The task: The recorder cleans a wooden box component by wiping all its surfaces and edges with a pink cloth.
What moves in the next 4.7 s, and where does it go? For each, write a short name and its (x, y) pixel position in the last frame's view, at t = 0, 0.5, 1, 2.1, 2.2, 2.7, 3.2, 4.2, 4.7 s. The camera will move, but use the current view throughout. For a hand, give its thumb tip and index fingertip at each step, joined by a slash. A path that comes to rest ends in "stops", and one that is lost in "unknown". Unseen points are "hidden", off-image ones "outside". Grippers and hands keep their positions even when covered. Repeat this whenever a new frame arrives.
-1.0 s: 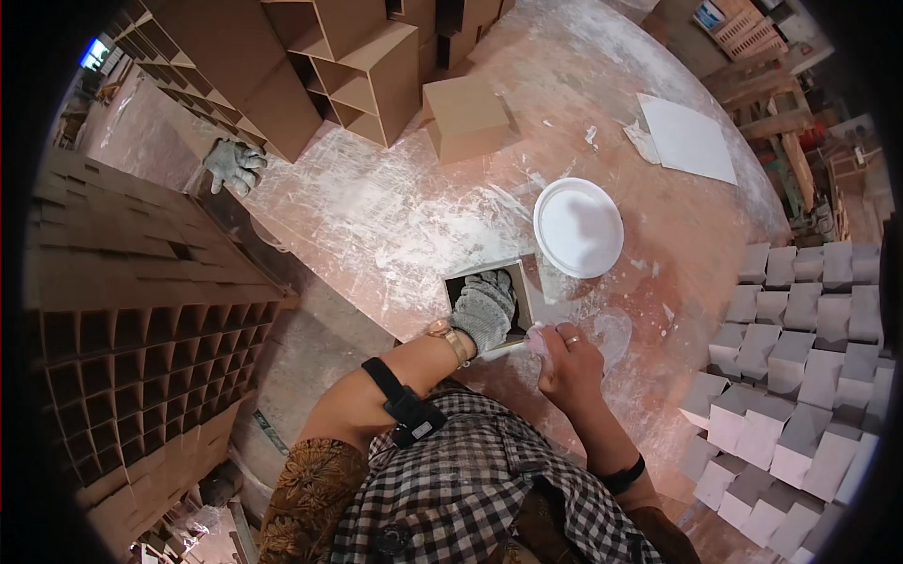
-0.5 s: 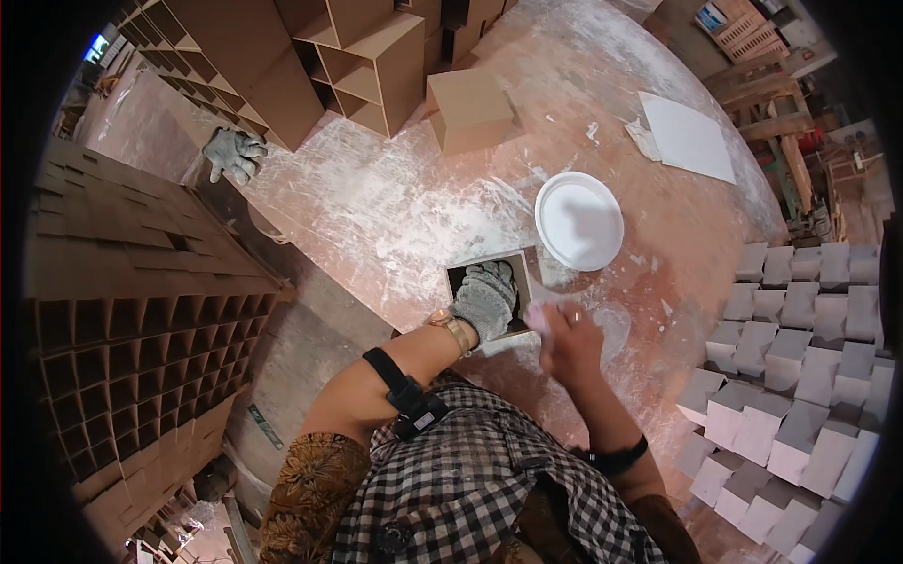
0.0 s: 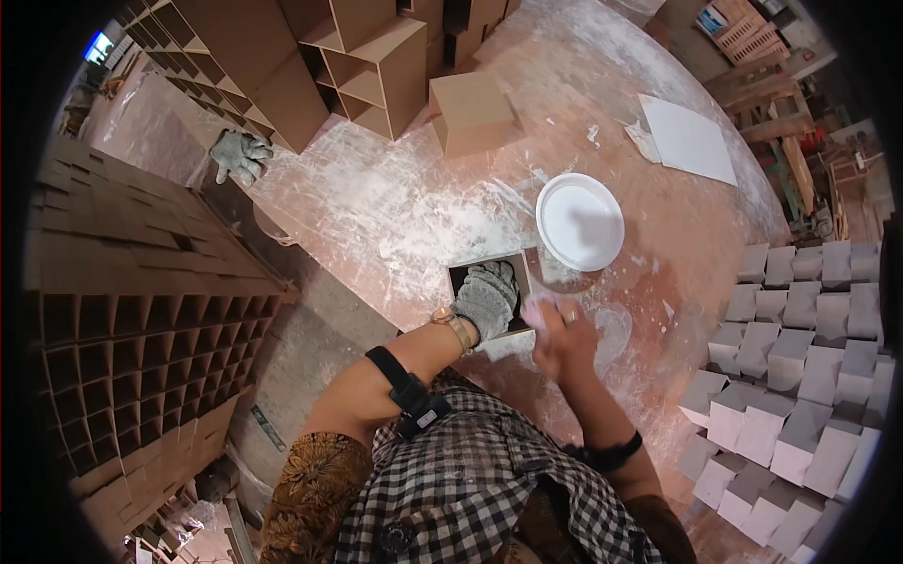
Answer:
small open wooden box: (495, 299) (496, 294) (495, 292) (491, 274) (495, 275) (499, 275) stops
pink cloth: (533, 312) (550, 343) (549, 362) (567, 302) (559, 272) (551, 269) (554, 260) (546, 275) (577, 258)
left hand: (505, 299)/(502, 283) (501, 301)/(499, 284) (503, 302)/(501, 283) (499, 309)/(518, 260) (503, 306)/(520, 260) (505, 300)/(520, 264) stops
right hand: (545, 327)/(540, 299) (553, 351)/(556, 326) (553, 373)/(552, 348) (569, 310)/(575, 287) (564, 290)/(569, 261) (550, 295)/(546, 268) (557, 285)/(553, 253) (546, 278)/(551, 273) (573, 263)/(579, 243)

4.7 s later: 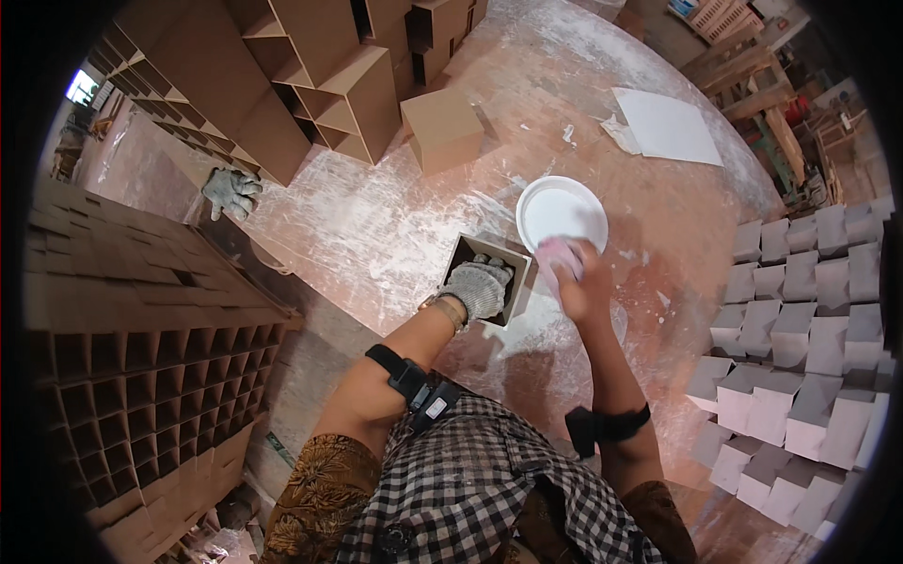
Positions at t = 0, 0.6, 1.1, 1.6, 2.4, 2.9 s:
pink cloth: (557, 259) (547, 340) (553, 348) (588, 301) (591, 262) (579, 273)
left hand: (499, 300)/(504, 276) (498, 306)/(508, 271) (445, 317)/(450, 306) (501, 297)/(507, 276) (512, 296)/(516, 265) (506, 298)/(513, 263)
right hand: (555, 265)/(558, 244) (550, 347)/(552, 322) (579, 326)/(564, 312) (595, 284)/(594, 271) (593, 241)/(586, 235) (580, 273)/(584, 259)

